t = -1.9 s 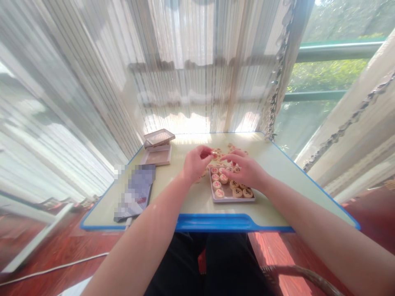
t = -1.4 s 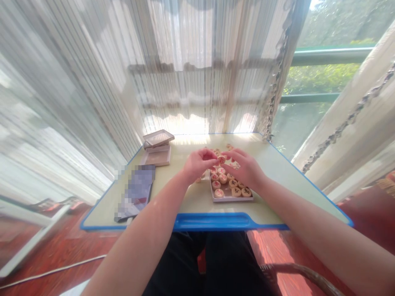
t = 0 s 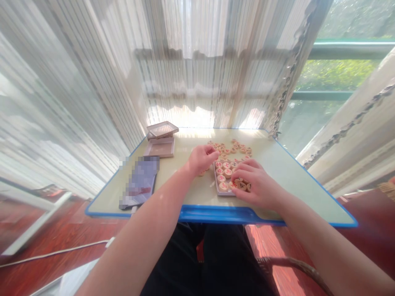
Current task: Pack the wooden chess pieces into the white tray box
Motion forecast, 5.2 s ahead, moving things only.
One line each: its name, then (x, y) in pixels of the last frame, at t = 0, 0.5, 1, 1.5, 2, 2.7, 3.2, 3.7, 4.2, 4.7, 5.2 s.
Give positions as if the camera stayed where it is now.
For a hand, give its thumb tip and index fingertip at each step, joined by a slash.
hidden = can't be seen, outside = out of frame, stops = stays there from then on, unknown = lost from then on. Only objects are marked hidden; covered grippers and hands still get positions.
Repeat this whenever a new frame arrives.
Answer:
left hand: (219, 153)/(217, 159) (221, 153)/(219, 158) (221, 152)/(218, 158) (221, 152)/(218, 158) (220, 152)/(217, 157) (205, 143)/(206, 147) (201, 144)/(204, 147) unknown
right hand: (234, 187)/(233, 184) (233, 190)/(232, 187) (235, 189)/(232, 189) (235, 189)/(232, 190) (236, 187)/(232, 186) (235, 190)/(231, 191) (233, 182)/(227, 178) (216, 143)/(212, 144) (211, 146)/(210, 147) (214, 146)/(213, 146) (215, 143)/(217, 145)

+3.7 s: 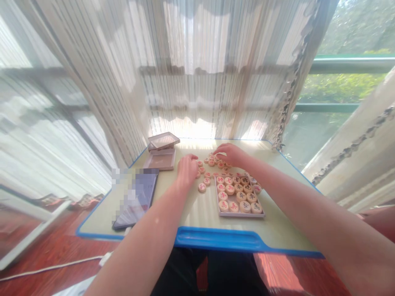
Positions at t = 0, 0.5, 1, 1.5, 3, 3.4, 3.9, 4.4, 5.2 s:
round wooden chess piece: hidden hidden (215, 157) (217, 155) (219, 154) (235, 192) (233, 194) (231, 196) (232, 197)
right hand: (217, 155)/(213, 156) (212, 158)/(211, 159) (215, 158)/(214, 158) (216, 155)/(218, 157) (219, 152)/(221, 152) (237, 192)/(236, 187) (232, 200)/(234, 194) (230, 201)/(232, 197) (233, 200)/(232, 200)

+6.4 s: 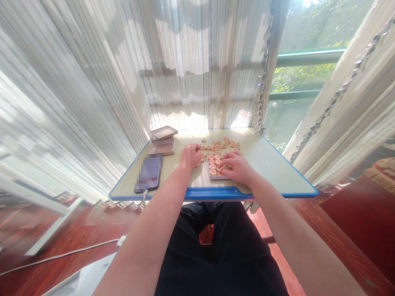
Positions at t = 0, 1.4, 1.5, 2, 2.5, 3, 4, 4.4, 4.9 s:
round wooden chess piece with red character: hidden hidden hidden hidden (236, 154) (221, 153) (219, 157) (220, 164) (219, 166)
left hand: (197, 150)/(200, 151) (188, 150)/(193, 149) (189, 151)/(194, 149) (196, 152)/(196, 152) (198, 151)/(196, 151) (218, 155)/(219, 148) (220, 158)/(221, 154) (203, 151)/(207, 151) (201, 149)/(203, 150)
right hand: (222, 169)/(219, 169) (224, 169)/(219, 174) (224, 168)/(219, 173) (228, 159)/(223, 161) (239, 153)/(234, 156) (224, 157)/(222, 153) (222, 160)/(221, 154) (221, 168)/(220, 164) (220, 169)/(220, 166)

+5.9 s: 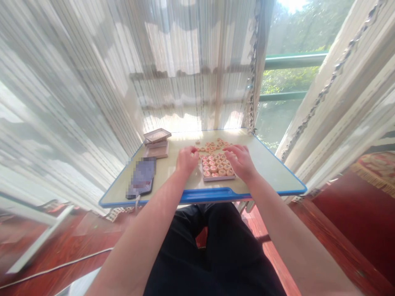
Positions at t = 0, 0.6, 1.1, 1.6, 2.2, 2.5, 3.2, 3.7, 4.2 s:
round wooden chess piece with red character: hidden hidden hidden (226, 143) (225, 143) (220, 141) (212, 143) (217, 138) (214, 173)
left hand: (195, 154)/(197, 153) (199, 139)/(200, 141) (199, 140)/(200, 143) (194, 138)/(196, 140) (203, 140)/(203, 144) (210, 143)/(210, 138) (213, 145)/(212, 143) (210, 144)/(213, 139) (191, 156)/(196, 155)
right hand: (226, 152)/(221, 152) (225, 139)/(224, 139) (230, 140)/(227, 138) (227, 142)/(225, 142) (225, 144)/(226, 144) (220, 140)/(221, 140) (211, 142)/(213, 142) (217, 139)/(218, 139) (216, 175)/(216, 172)

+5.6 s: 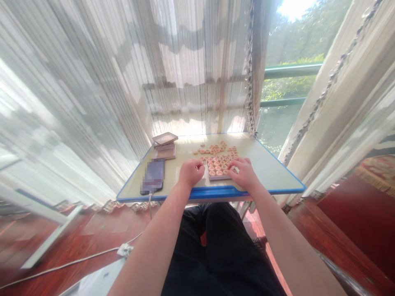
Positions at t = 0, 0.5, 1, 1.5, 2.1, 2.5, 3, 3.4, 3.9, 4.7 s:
left hand: (200, 167)/(203, 171) (200, 167)/(202, 171) (201, 168)/(204, 171) (209, 172)/(211, 170) (207, 171)/(211, 168) (215, 174)/(211, 158) (206, 162)/(201, 154) (193, 165)/(195, 158) (196, 165)/(195, 161) (205, 171)/(207, 171)
right hand: (228, 171)/(227, 171) (229, 173)/(227, 172) (227, 173)/(226, 173) (235, 167)/(231, 166) (237, 166)/(232, 165) (237, 164)/(233, 161) (235, 160)/(230, 158) (239, 161)/(233, 160) (239, 161)/(233, 160) (237, 164)/(232, 164)

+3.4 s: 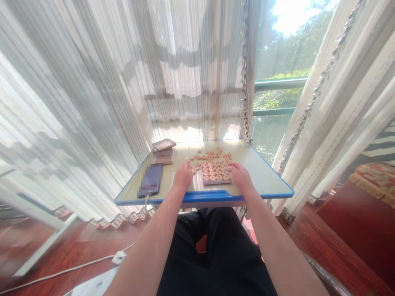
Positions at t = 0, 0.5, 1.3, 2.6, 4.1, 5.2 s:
left hand: (189, 170)/(191, 163) (192, 170)/(191, 166) (200, 176)/(201, 176) (200, 174)/(201, 177) (204, 174)/(201, 179) (199, 176)/(203, 180)
right hand: (232, 166)/(227, 165) (232, 167)/(227, 166) (230, 169)/(225, 169) (229, 172)/(225, 171) (226, 178)/(224, 176) (230, 174)/(227, 173)

